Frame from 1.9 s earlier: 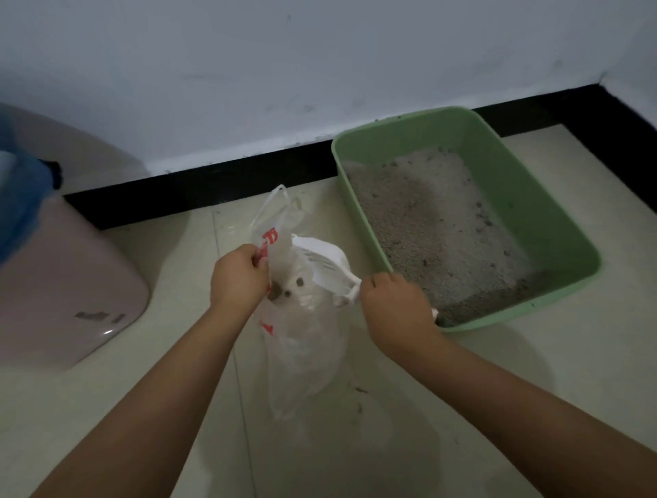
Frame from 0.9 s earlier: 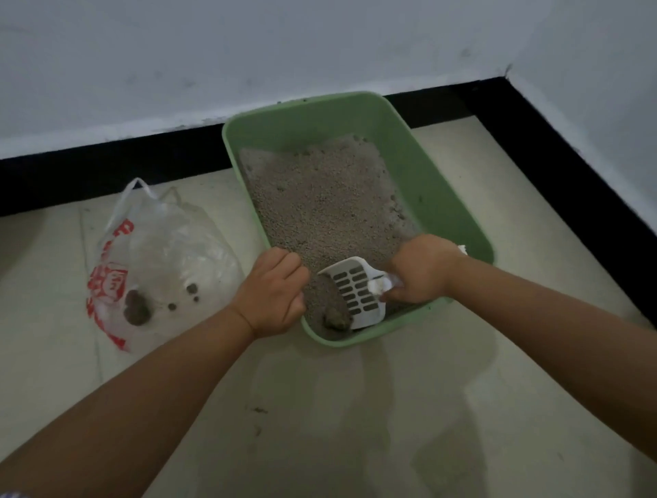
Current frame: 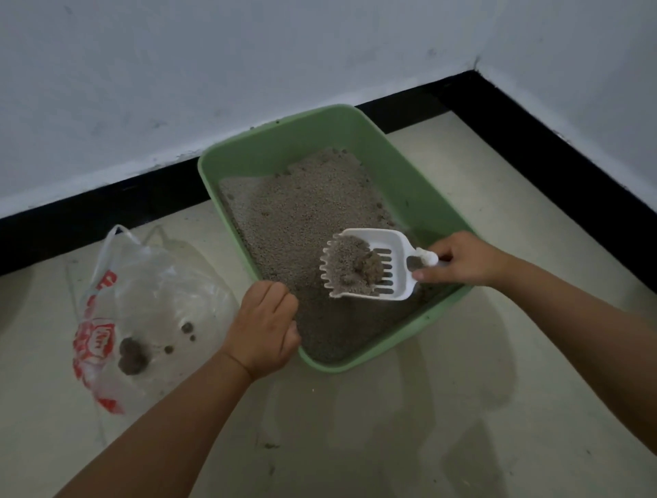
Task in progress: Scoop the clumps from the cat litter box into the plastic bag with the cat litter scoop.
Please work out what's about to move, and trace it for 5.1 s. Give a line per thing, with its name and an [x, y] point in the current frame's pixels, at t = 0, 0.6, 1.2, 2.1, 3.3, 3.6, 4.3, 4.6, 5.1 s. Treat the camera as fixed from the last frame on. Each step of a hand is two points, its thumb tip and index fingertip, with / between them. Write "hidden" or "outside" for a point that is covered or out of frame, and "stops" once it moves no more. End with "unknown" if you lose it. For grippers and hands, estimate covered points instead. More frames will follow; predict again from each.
white slotted litter scoop: [382, 265] [411, 268] [342, 270] [340, 220] [371, 221] [365, 240] [173, 330] [222, 275] [435, 219]
clear plastic bag with red print: [152, 320] [152, 320] [152, 320] [152, 320] [152, 320] [152, 320] [168, 358] [159, 366] [143, 338]
left hand: [295, 316]/[290, 314] [286, 291]/[281, 295] [275, 275]/[266, 286] [271, 279]/[265, 286] [281, 297]/[272, 306] [290, 304]/[279, 311] [70, 347]/[66, 337] [88, 326]/[67, 302] [303, 299]/[290, 312]
right hand: [410, 274]/[442, 278] [429, 269]/[472, 269] [335, 284]/[367, 288] [353, 246]/[385, 262] [383, 246]/[418, 274] [379, 258]/[409, 285] [224, 333]/[218, 325] [273, 293]/[276, 291] [466, 220]/[467, 218]

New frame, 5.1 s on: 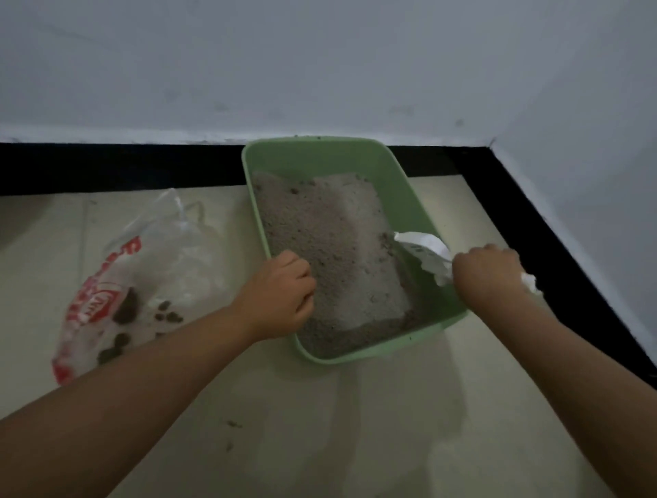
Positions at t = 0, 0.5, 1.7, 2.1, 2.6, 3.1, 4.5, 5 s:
white slotted litter scoop: [435, 257] [431, 289] [355, 310] [345, 289] [390, 233] [372, 268] [197, 268] [270, 229]
clear plastic bag with red print: [149, 285] [149, 285] [149, 285] [149, 285] [149, 285] [149, 285] [148, 325] [150, 322]
left hand: [309, 292]/[292, 300] [309, 306]/[296, 312] [306, 304]/[294, 310] [304, 306]/[299, 307] [302, 304]/[289, 313] [300, 313]/[288, 318] [83, 297]/[84, 301] [75, 301]/[65, 281]
right hand: [462, 265]/[462, 264] [450, 285]/[463, 287] [384, 306]/[381, 307] [374, 298]/[391, 303] [402, 261]/[408, 273] [388, 301]/[393, 298] [273, 302]/[259, 289] [326, 268]/[315, 265]

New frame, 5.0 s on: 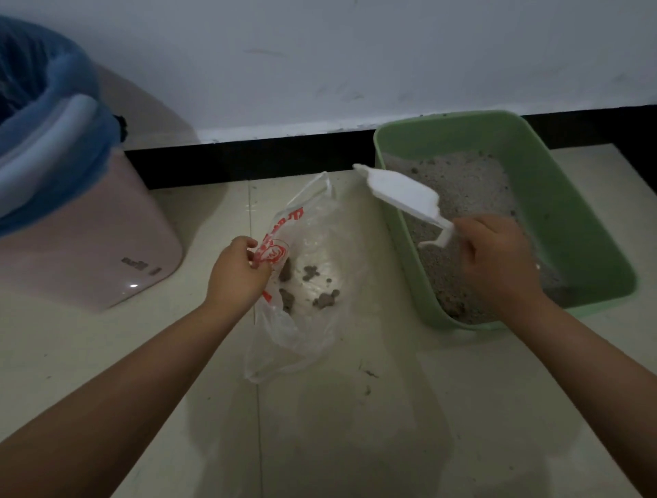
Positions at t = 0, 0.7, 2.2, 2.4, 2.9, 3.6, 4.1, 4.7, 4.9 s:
white slotted litter scoop: [415, 201] [526, 278] [516, 210] [511, 227] [516, 241] [375, 249] [357, 247] [574, 268] [554, 286]
clear plastic bag with red print: [303, 282] [307, 254] [307, 254] [307, 254] [307, 254] [309, 283] [311, 289] [303, 239] [303, 239]
left hand: [264, 258]/[255, 244] [436, 278]/[422, 285] [434, 281]/[421, 284] [434, 280]/[420, 283] [434, 283]/[420, 286] [285, 240]/[271, 217] [287, 226]/[285, 214] [414, 248]/[400, 259] [440, 236]/[420, 240]
right hand: [472, 237]/[457, 235] [575, 274]/[587, 279] [527, 237]/[531, 252] [520, 258]/[528, 262] [527, 277]/[534, 280] [398, 267]/[413, 287] [408, 314]/[408, 298] [606, 282]/[617, 291] [575, 285]/[571, 266]

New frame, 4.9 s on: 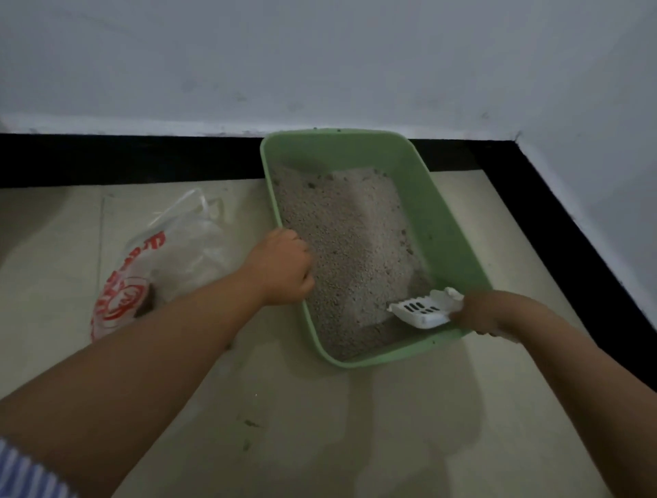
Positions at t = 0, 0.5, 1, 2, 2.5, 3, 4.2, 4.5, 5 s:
white slotted litter scoop: [433, 309] [414, 265] [393, 216] [402, 212] [398, 227] [402, 262] [187, 303] [247, 268] [440, 275]
clear plastic bag with red print: [169, 267] [169, 267] [169, 267] [169, 267] [169, 267] [169, 267] [154, 338] [158, 331] [213, 206]
left hand: [324, 264]/[308, 265] [328, 271]/[315, 268] [313, 278]/[289, 283] [317, 274]/[294, 281] [309, 266]/[293, 279] [312, 278]/[299, 292] [125, 276]/[118, 238] [107, 267]/[102, 228] [250, 277]/[249, 274]
right hand: [450, 309]/[447, 288] [411, 281]/[411, 275] [391, 225]/[391, 216] [412, 240]/[415, 239] [413, 258]/[417, 252] [417, 290]/[422, 288] [228, 330]/[217, 310] [305, 329]/[300, 305] [460, 294]/[466, 309]

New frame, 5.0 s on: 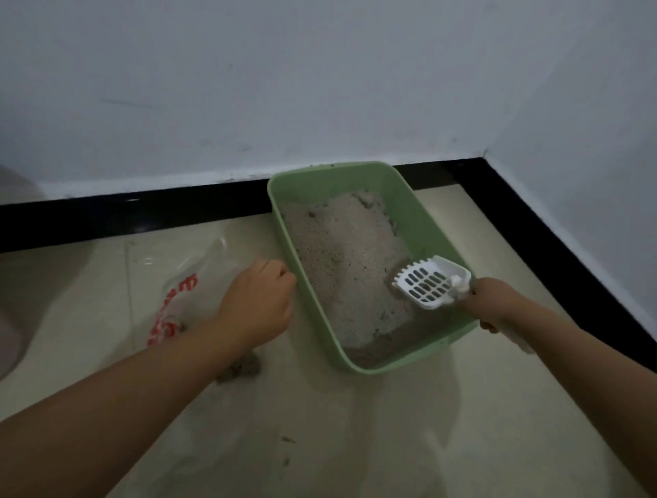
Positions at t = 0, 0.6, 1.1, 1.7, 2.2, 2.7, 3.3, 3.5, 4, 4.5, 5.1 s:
white slotted litter scoop: [439, 284] [404, 250] [388, 226] [380, 218] [374, 202] [377, 232] [339, 287] [313, 327] [244, 318] [221, 297] [342, 240]
clear plastic bag with red print: [200, 303] [200, 303] [200, 303] [200, 303] [200, 303] [200, 303] [200, 303] [209, 356] [192, 372] [191, 368] [198, 365]
left hand: [278, 304]/[276, 302] [301, 245]/[279, 260] [304, 249]/[291, 264] [305, 249]/[293, 263] [303, 248]/[291, 264] [308, 243]/[297, 255] [244, 263]/[226, 236] [186, 340]/[158, 298] [138, 360]/[130, 330] [129, 347]/[128, 329] [161, 339]/[152, 295]
right hand: [458, 299]/[465, 311] [411, 255]/[410, 265] [395, 228]/[402, 239] [382, 230]/[388, 238] [381, 224]/[388, 234] [390, 253]/[398, 261] [369, 313]/[397, 323] [350, 354]/[365, 363] [267, 329]/[281, 319] [295, 314]/[276, 304] [370, 269]/[372, 269]

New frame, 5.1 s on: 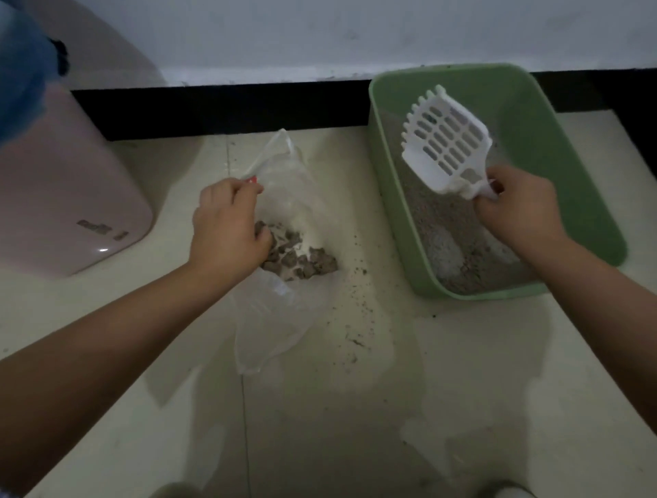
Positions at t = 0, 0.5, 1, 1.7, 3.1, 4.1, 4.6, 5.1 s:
white slotted litter scoop: [452, 150] [538, 177] [470, 137] [467, 127] [317, 225] [544, 229] [493, 222] [449, 178]
clear plastic bag with red print: [287, 257] [270, 198] [270, 198] [270, 198] [282, 261] [272, 207] stops
left hand: [259, 224]/[252, 183] [393, 186]/[383, 180] [404, 179]/[386, 192] [404, 178]/[388, 189] [224, 203]/[227, 202] [408, 204]/[393, 205] [420, 208]/[400, 215] [418, 206]/[403, 210]
right hand: [480, 187]/[481, 189] [553, 187]/[552, 206] [487, 130]/[493, 139] [475, 147]/[478, 162] [361, 244]/[341, 218] [571, 237]/[595, 248] [497, 227]/[512, 238] [439, 182]/[449, 196]

